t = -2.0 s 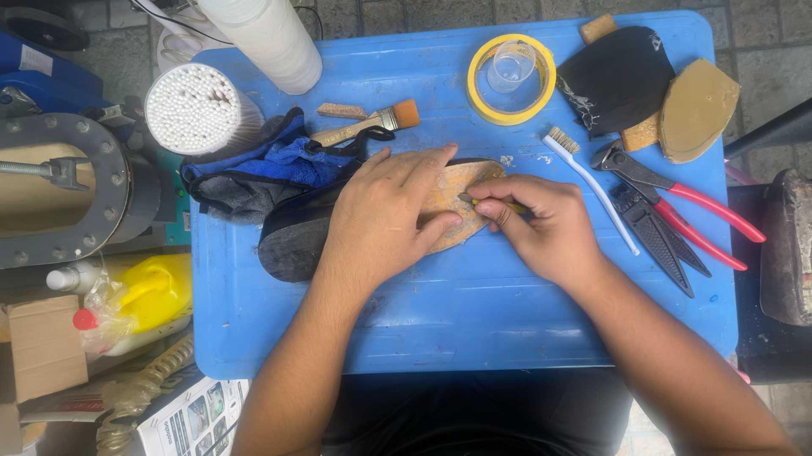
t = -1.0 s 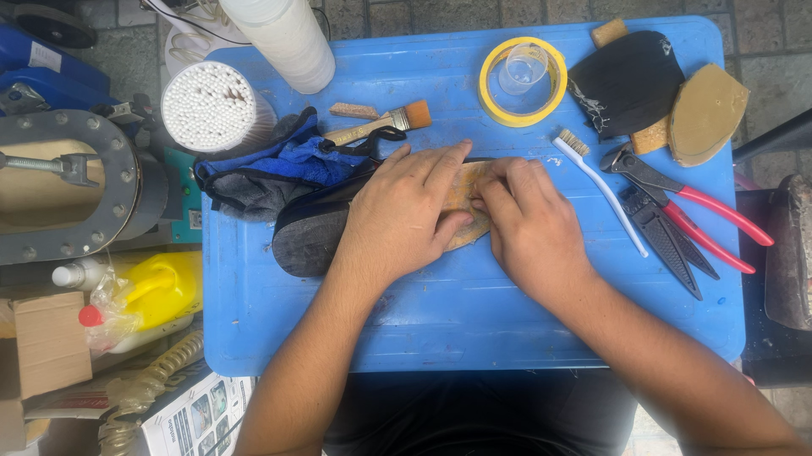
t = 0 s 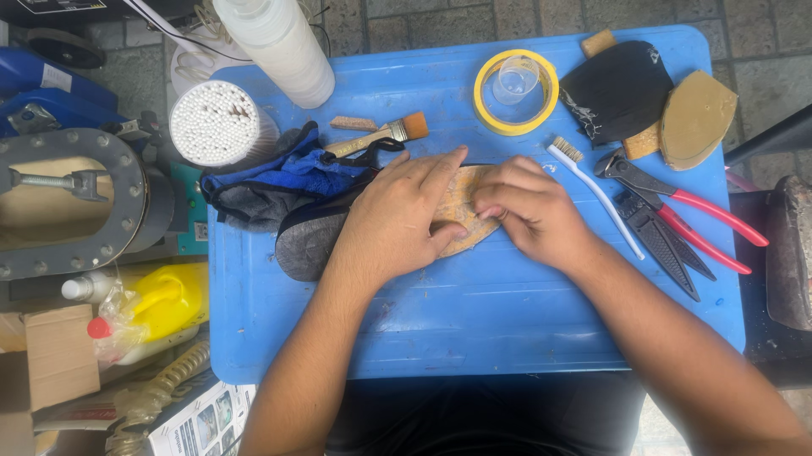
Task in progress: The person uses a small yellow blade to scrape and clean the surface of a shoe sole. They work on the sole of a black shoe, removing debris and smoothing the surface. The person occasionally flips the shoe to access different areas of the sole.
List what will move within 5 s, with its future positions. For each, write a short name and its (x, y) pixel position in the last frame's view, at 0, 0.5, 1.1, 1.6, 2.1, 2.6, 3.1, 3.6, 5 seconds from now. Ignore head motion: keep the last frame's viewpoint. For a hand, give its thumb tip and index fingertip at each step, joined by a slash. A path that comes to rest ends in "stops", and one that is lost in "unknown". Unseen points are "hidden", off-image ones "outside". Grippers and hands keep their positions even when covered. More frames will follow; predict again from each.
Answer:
small yellow blade: hidden (553, 201) (532, 238) stops
left hand: (462, 237)/(463, 146) (470, 203)/(468, 193) (484, 202)/(476, 174) (467, 150)/(445, 139) (471, 202)/(458, 182) (472, 211)/(457, 159) (437, 151)/(424, 141) (424, 224)/(419, 200) (431, 207)/(419, 191)
right hand: (484, 209)/(482, 207) (521, 216)/(526, 204) (491, 237)/(495, 158) (475, 233)/(477, 150) (473, 236)/(473, 151) (473, 236)/(473, 151) (470, 237)/(473, 152) (485, 213)/(476, 154) (515, 194)/(523, 185)

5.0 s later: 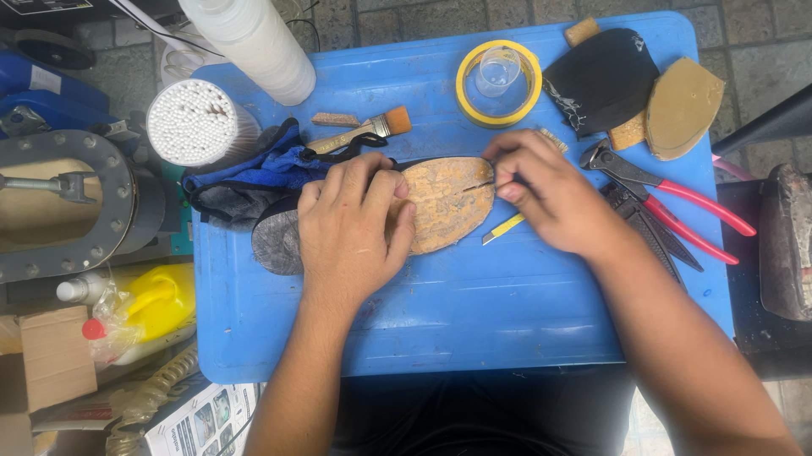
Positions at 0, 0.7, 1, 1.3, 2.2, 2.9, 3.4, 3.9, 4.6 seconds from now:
small yellow blade: (504, 228) (521, 186) (505, 188) (503, 187) (491, 198) (493, 190) stops
left hand: (410, 207)/(397, 191) (461, 183)/(449, 148) (448, 173)/(445, 155) stops
right hand: (497, 190)/(503, 181) (502, 200)/(505, 185) (490, 205)/(493, 192) (487, 204)/(485, 194) (484, 210)/(478, 198) (489, 205)/(481, 188) (483, 204)/(484, 195) (481, 210)/(473, 198) (485, 206)/(481, 194)

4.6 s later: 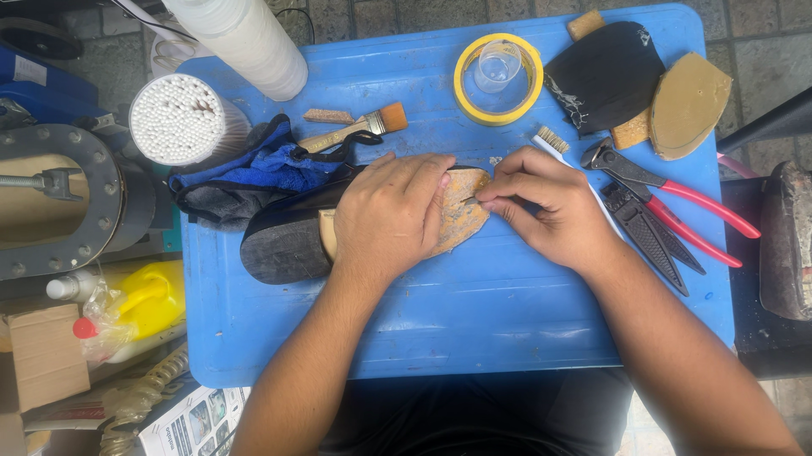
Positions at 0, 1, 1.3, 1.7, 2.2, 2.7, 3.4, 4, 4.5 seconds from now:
right hand: (484, 209)/(480, 196) (486, 216)/(486, 205) (482, 209)/(479, 200) (485, 192)/(481, 182) (483, 211)/(475, 201) (479, 200)/(483, 196) stops

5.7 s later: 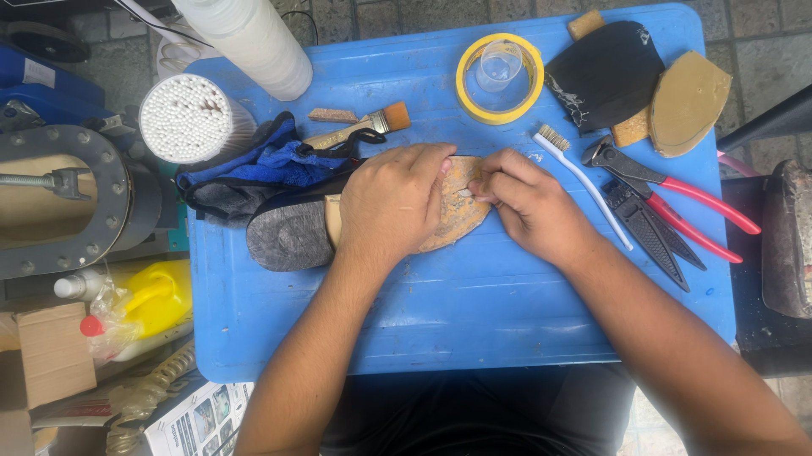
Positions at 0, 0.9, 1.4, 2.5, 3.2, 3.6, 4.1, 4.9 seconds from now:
small yellow blade: (477, 191) (506, 214) (524, 200) (524, 200) hidden hidden (510, 210) (503, 71)
left hand: (443, 166)/(448, 150) (468, 205)/(458, 187) (472, 193)/(456, 182) (469, 211)/(469, 178) (417, 147)/(421, 155) (452, 221)/(455, 158) (451, 216)/(456, 155) (455, 216)/(444, 155)
right hand: (489, 196)/(482, 191) (504, 223)/(497, 209) (472, 233)/(488, 177) (481, 217)/(496, 174) (490, 194)/(495, 184) (490, 202)/(495, 188) (510, 234)/(501, 200) (527, 74)/(520, 70)

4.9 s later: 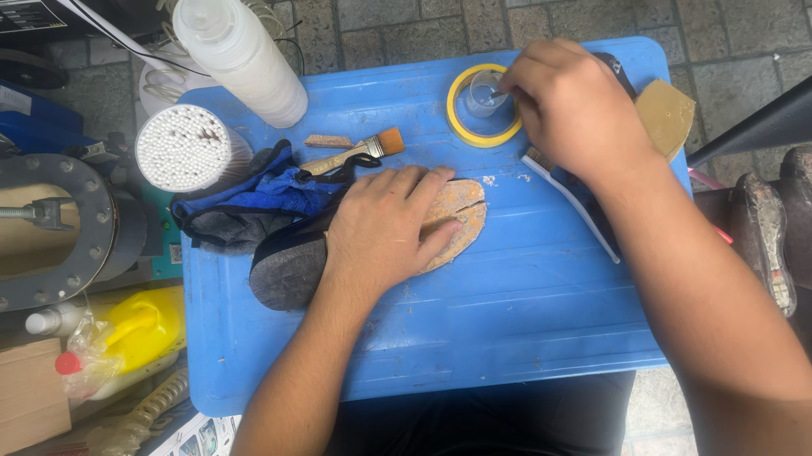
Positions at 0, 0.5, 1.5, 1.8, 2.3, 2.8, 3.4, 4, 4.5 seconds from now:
small yellow blade: (500, 92) (491, 84) (505, 194) (501, 199) (500, 194) (497, 197) (497, 207) (495, 199) (494, 207)
left hand: (456, 227)/(444, 170) (464, 212)/(424, 179) (458, 189)/(428, 177) stops
right hand: (519, 95)/(513, 92) (510, 85)/(508, 83) (500, 199)/(501, 190) (497, 201)/(501, 199) (497, 197)/(503, 197) (510, 201)/(506, 199) (510, 211)/(505, 208) stops

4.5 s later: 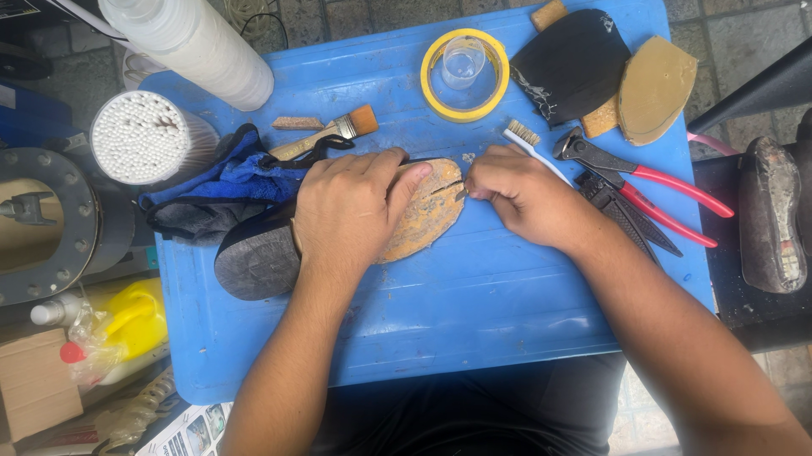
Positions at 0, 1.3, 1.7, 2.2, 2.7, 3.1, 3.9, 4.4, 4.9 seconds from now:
black shoe with worn tan sole: (339, 225) (334, 226) (334, 228) (335, 230) (325, 216) (324, 217) stops
small yellow blade: (466, 194) (463, 189) (470, 191) (470, 201) (472, 174) (459, 173) (460, 182) stops
left hand: (429, 173)/(395, 162) (425, 169)/(392, 162) (423, 170)/(392, 168) (426, 173)/(395, 173) (405, 147)/(373, 150) (406, 150)/(378, 150) (409, 155)/(383, 155) stops
right hand: (486, 193)/(479, 193) (462, 199)/(474, 193) (464, 202)/(488, 195) (469, 210)/(493, 202) (471, 187)/(486, 180) (460, 184)/(473, 179) (463, 191)/(476, 185) (456, 191)/(472, 185) (456, 191)/(474, 190)

